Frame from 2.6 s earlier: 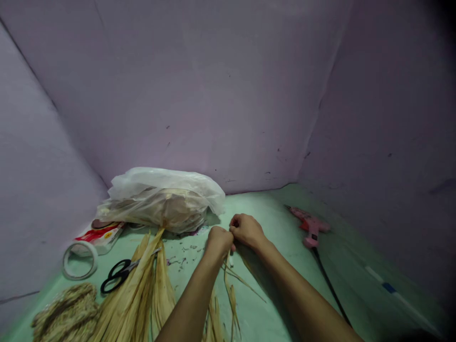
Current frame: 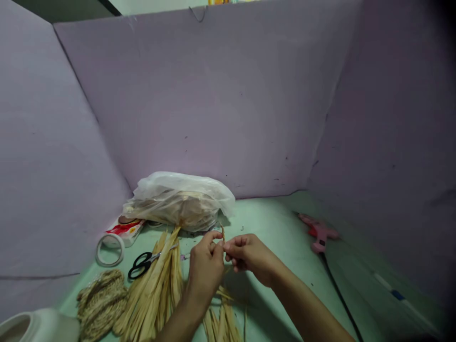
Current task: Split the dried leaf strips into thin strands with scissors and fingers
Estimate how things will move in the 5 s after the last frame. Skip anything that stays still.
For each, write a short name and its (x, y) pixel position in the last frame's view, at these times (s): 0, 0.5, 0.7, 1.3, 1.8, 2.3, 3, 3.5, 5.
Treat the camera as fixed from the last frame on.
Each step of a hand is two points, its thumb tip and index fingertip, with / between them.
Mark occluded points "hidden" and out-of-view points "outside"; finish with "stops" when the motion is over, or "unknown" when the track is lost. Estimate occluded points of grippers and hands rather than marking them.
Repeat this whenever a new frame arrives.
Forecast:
dried leaf strands joined at one end: (226, 266) (226, 259) (229, 257) (231, 270) (221, 258) (223, 265) (228, 276) (235, 272) (242, 282)
left hand: (222, 242)/(226, 243) (220, 249)/(223, 256) (228, 256)/(232, 262) (224, 249)/(225, 257) (219, 247)/(217, 254) (218, 243)/(216, 250) (234, 260)/(233, 264) (240, 254)/(240, 263) (233, 262)/(236, 268)
right hand: (220, 245)/(226, 254) (225, 240)/(224, 241) (228, 239)/(227, 242) (220, 251)/(220, 246) (224, 252)/(219, 236) (224, 249)/(225, 257) (232, 236)/(235, 247) (235, 231)/(232, 238) (231, 249)/(228, 246)

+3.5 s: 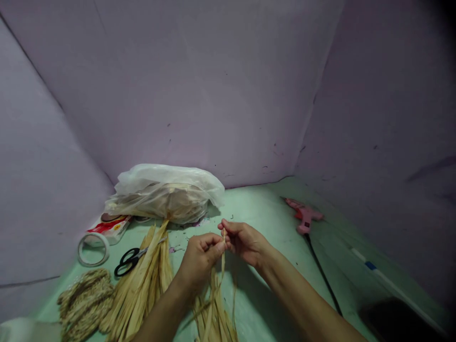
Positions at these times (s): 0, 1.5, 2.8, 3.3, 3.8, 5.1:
dried leaf strands joined at one end: (223, 261) (231, 270) (217, 263) (207, 247) (206, 253) (229, 259)
left hand: (227, 244)/(227, 252) (221, 251)/(224, 257) (210, 239)/(209, 246) (207, 237)/(207, 245) (206, 237)/(204, 245) (224, 239)/(221, 251)
right hand: (223, 221)/(220, 228) (220, 238)/(217, 236) (213, 245)/(214, 247) (212, 252)/(208, 254) (211, 272)/(198, 279) (227, 222)/(225, 228)

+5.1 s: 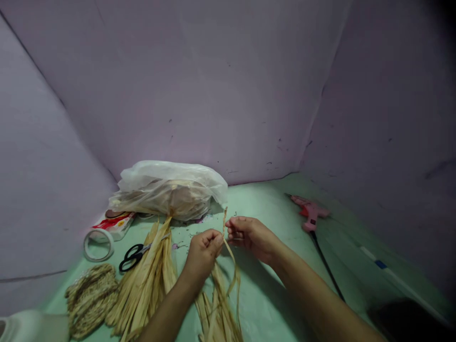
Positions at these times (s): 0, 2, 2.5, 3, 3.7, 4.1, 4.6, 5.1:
dried leaf strands joined at one end: (232, 256) hidden (223, 269) (231, 266) (238, 247) (243, 251) (242, 249) (241, 244)
wider white tape roll: (98, 245) (98, 245) (98, 245) (98, 245) (98, 245) (98, 245) (115, 226) (130, 208)

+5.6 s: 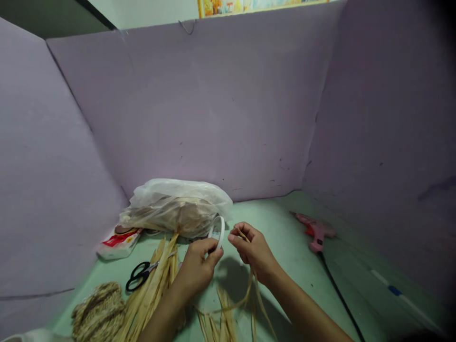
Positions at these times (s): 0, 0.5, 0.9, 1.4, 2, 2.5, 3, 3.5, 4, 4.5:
wider white tape roll: (217, 234) (215, 235) (218, 237) (221, 249) (153, 240) (98, 261) (107, 274) stops
thin white tape roll: hidden hidden hidden hidden hidden hidden hidden (148, 231) (217, 231) (224, 237)
left hand: (220, 250)/(222, 260) (222, 255)/(229, 257) (224, 257)/(223, 270) (222, 273)/(230, 276) (152, 251)/(161, 251) (123, 269)/(126, 266) (162, 233)/(155, 234) (139, 241)/(143, 241) (215, 236)/(216, 240) (229, 252)/(233, 240)
right hand: (229, 235)/(236, 235) (221, 249)/(225, 231) (225, 242)/(229, 229) (235, 235)/(239, 229) (227, 240)/(233, 242) (226, 243)/(231, 244) (225, 241)/(229, 242) (222, 246)/(226, 247) (239, 224)/(237, 226) (230, 236)/(230, 227)

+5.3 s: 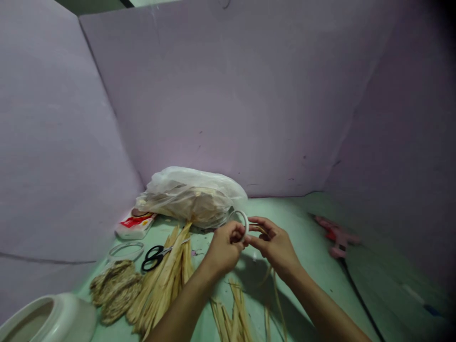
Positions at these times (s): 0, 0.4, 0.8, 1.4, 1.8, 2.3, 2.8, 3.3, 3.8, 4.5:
dried leaf strands joined at one end: (272, 274) (276, 271) (281, 269) (288, 264) (281, 263) (287, 274) (293, 268) (299, 266) (289, 275) (283, 278)
thin white tape roll: (239, 226) (242, 224) (241, 225) (254, 227) (250, 222) (246, 241) (253, 231) (254, 228) (245, 237) (243, 242)
left hand: (249, 243)/(247, 238) (243, 245)/(249, 246) (233, 247)/(250, 246) (234, 214)/(249, 227) (252, 234)/(256, 229) (252, 230)/(254, 245) (247, 237)/(251, 240) (243, 236)/(245, 240) (239, 230)/(238, 236) (242, 234)/(240, 244)
right hand: (247, 237)/(248, 222) (250, 233)/(262, 231) (254, 230)/(253, 227) (271, 221)/(266, 223) (267, 217)/(268, 218) (254, 231)/(249, 227) (264, 224)/(259, 222) (271, 222)/(262, 214) (258, 240)/(250, 241) (252, 244)/(250, 248)

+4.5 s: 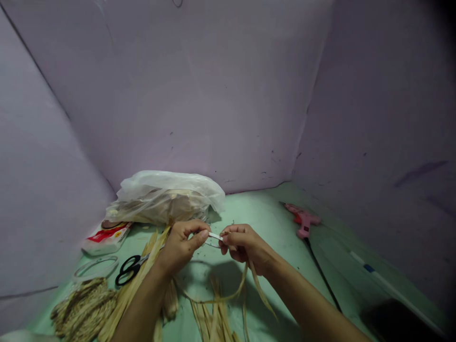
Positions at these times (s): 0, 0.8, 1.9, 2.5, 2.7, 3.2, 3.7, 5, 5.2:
thin white tape roll: (214, 239) (217, 241) (217, 224) (213, 227) (214, 227) (208, 226) hidden hidden hidden
left hand: (211, 232)/(211, 242) (213, 235)/(213, 244) (224, 234)/(230, 233) (222, 237)/(226, 246) (224, 238)/(229, 243) (218, 229)/(210, 221) (219, 234)/(215, 238) (228, 227)/(226, 232) (228, 229)/(227, 233)
right hand: (222, 240)/(221, 244) (224, 241)/(221, 247) (222, 231)/(219, 227) (228, 227)/(224, 229) (227, 228)/(227, 232) (228, 223)/(230, 230) (232, 219)/(234, 230) (229, 225)/(232, 232) (230, 229)/(233, 233)

